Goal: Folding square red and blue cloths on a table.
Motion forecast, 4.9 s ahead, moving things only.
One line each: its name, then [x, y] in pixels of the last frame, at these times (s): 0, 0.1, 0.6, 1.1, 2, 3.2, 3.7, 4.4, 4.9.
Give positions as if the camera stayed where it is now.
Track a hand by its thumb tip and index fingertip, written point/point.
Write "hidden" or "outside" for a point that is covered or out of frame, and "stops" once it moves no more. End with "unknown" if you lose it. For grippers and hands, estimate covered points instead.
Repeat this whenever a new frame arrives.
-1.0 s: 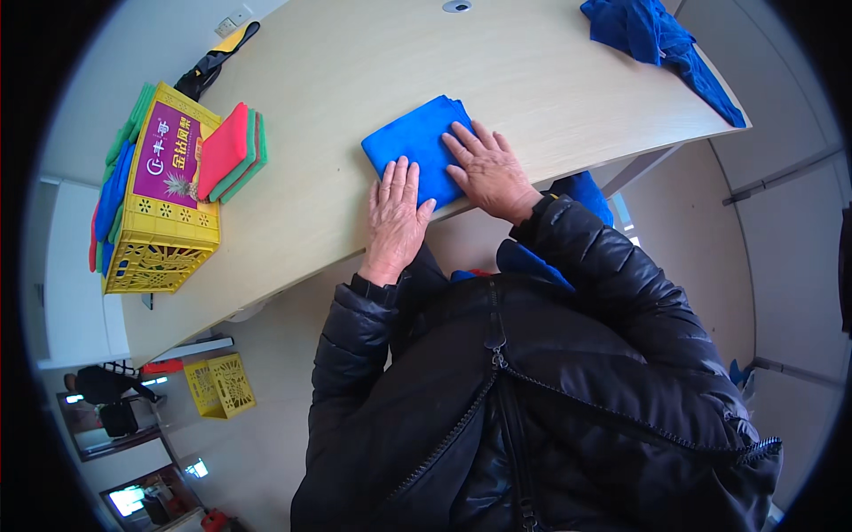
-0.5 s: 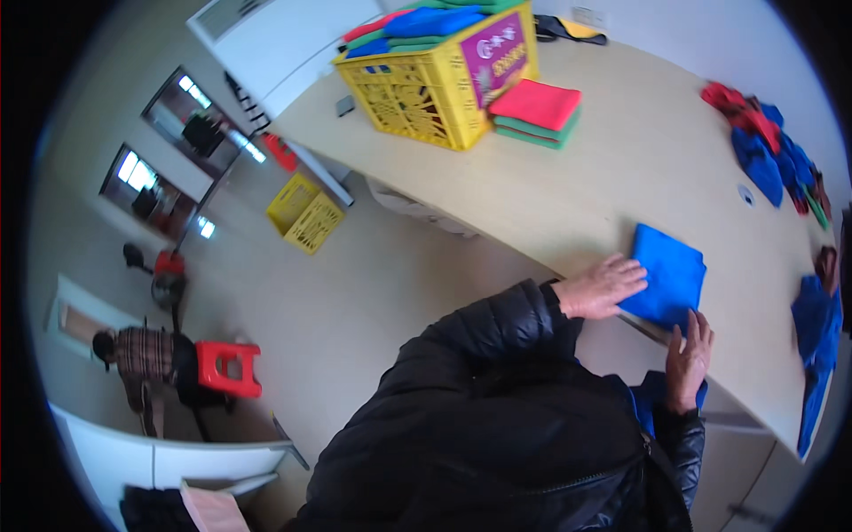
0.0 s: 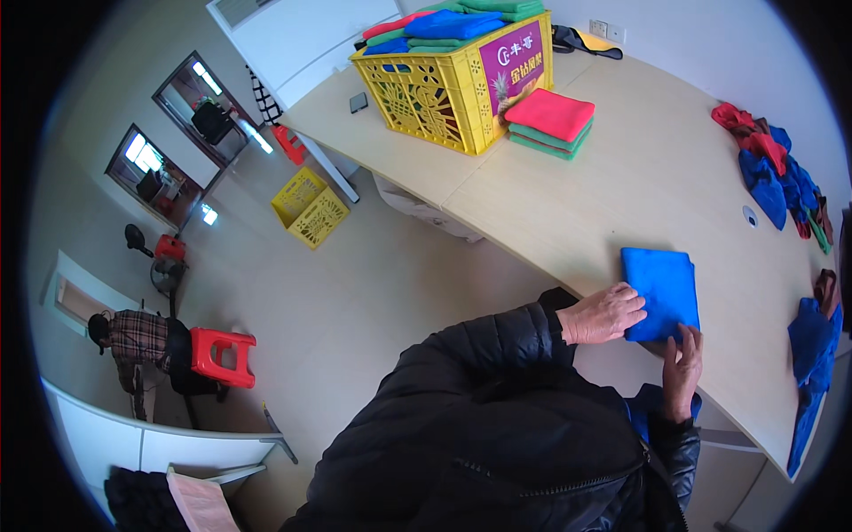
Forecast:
folded blue square cloth: [660, 295] [653, 290] [656, 285] [652, 283] [651, 288] [650, 281] [649, 286] [660, 283] [657, 286]
left hand: [628, 326]/[637, 316] [635, 331]/[641, 322] [654, 293]/[663, 274] [635, 267]/[633, 234] [652, 283]/[653, 252] [632, 276]/[637, 248] [640, 272]/[646, 244] unknown
right hand: [674, 340]/[682, 326] [674, 331]/[683, 315] [661, 291]/[676, 270] stops

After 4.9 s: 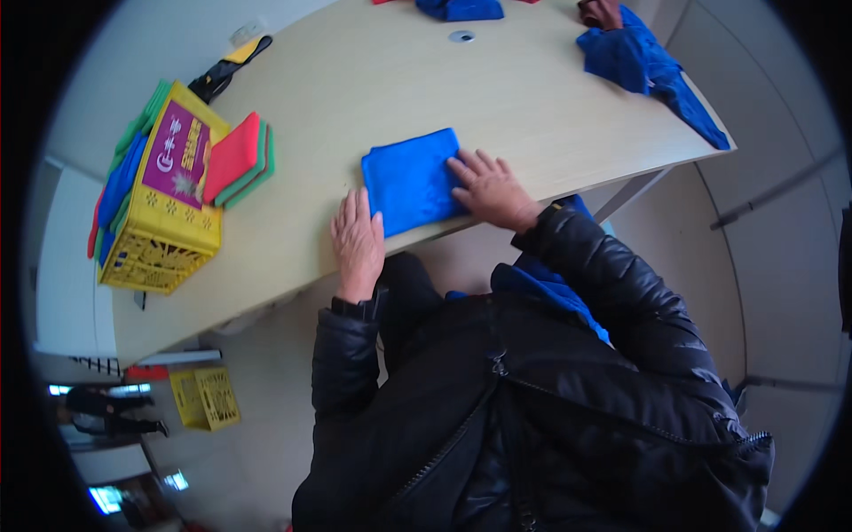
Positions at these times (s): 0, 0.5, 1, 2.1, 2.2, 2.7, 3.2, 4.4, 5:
folded blue square cloth: [415, 181] [414, 183] [410, 182] [388, 197] [388, 197] [394, 196] [392, 198] [480, 86] [470, 74]
left hand: [379, 215]/[361, 192] [405, 188]/[386, 163] [403, 229]/[402, 198] [380, 211]/[358, 188] [379, 209]/[358, 187] [389, 217]/[364, 195] [389, 220]/[368, 197] [470, 86]/[459, 76] [464, 78]/[449, 69]
right hand: [449, 193]/[446, 158] [419, 186]/[416, 153] [423, 185]/[420, 154] [401, 186]/[400, 155] [408, 182]/[407, 152] [394, 210]/[381, 180] [429, 184]/[421, 154] [476, 88]/[471, 74] [485, 68]/[483, 54]

